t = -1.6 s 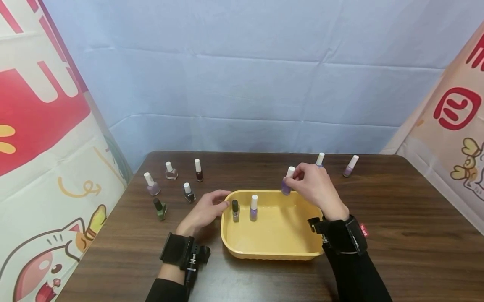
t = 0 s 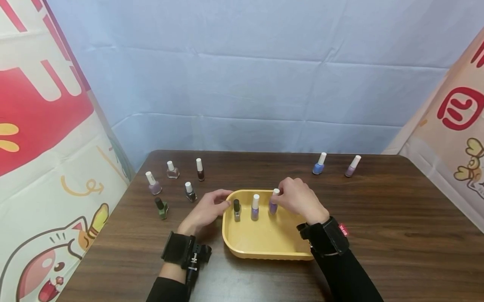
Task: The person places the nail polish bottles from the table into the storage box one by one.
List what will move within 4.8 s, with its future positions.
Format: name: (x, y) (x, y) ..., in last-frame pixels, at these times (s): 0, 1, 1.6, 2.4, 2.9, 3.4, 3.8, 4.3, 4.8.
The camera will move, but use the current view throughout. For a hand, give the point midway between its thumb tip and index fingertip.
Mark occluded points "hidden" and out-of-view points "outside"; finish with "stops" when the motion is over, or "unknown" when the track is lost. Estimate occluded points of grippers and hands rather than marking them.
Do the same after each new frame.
right hand: (285, 201) (281, 208) (282, 206) (290, 202) (325, 177) (334, 169) (330, 163) stops

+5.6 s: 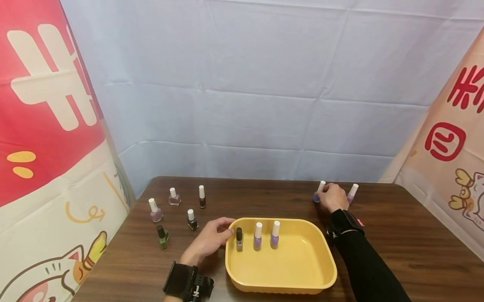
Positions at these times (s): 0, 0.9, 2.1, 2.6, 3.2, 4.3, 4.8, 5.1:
blue nail polish bottle with white cap: (319, 191) (323, 190) (325, 184) (321, 190) (312, 201) (303, 215) (298, 221) (296, 225)
right hand: (326, 191) (329, 190) (332, 186) (328, 190) (319, 202) (309, 217) (304, 223) (302, 225)

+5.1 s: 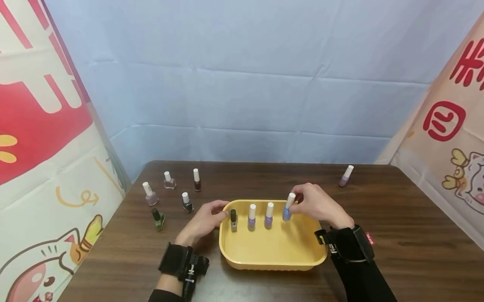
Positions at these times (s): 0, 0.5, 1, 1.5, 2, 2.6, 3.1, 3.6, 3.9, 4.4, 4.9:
blue nail polish bottle with white cap: (289, 206) (285, 211) (283, 215) stops
right hand: (295, 206) (291, 210) (290, 213) (291, 213) (292, 213) (291, 213) (297, 201) (345, 168) (361, 165) (361, 171) (359, 173)

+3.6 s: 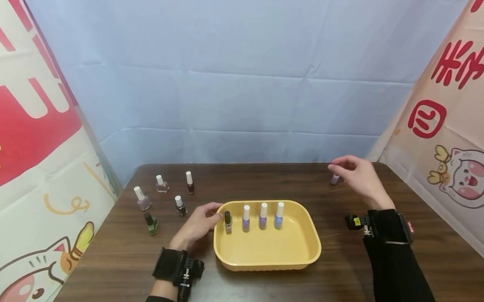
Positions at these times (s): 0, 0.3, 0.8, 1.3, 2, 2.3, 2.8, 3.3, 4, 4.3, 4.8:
mauve nail polish bottle with white cap: (337, 175) (337, 175) (337, 175) (337, 175) (336, 174) (336, 174) (336, 174) (336, 175) (335, 169) (333, 162) (323, 155)
right hand: (335, 166) (350, 163) (351, 168) (350, 170) (344, 170) (343, 171) (343, 173) (343, 174) (343, 167) (341, 160) (330, 155)

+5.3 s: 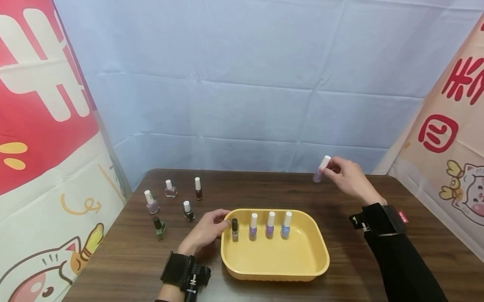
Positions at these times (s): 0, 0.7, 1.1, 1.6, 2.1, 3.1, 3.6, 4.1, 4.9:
mauve nail polish bottle with white cap: (321, 169) (311, 187) (308, 197) (307, 206) (305, 212) (302, 220) (301, 225) stops
right hand: (328, 171) (317, 190) (314, 200) (312, 209) (311, 213) (308, 220) (307, 224) stops

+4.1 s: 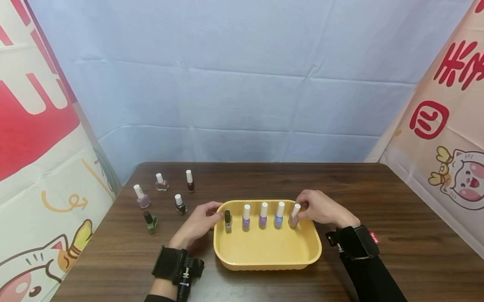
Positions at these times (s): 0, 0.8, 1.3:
right hand: (300, 214) (302, 215) (315, 205)

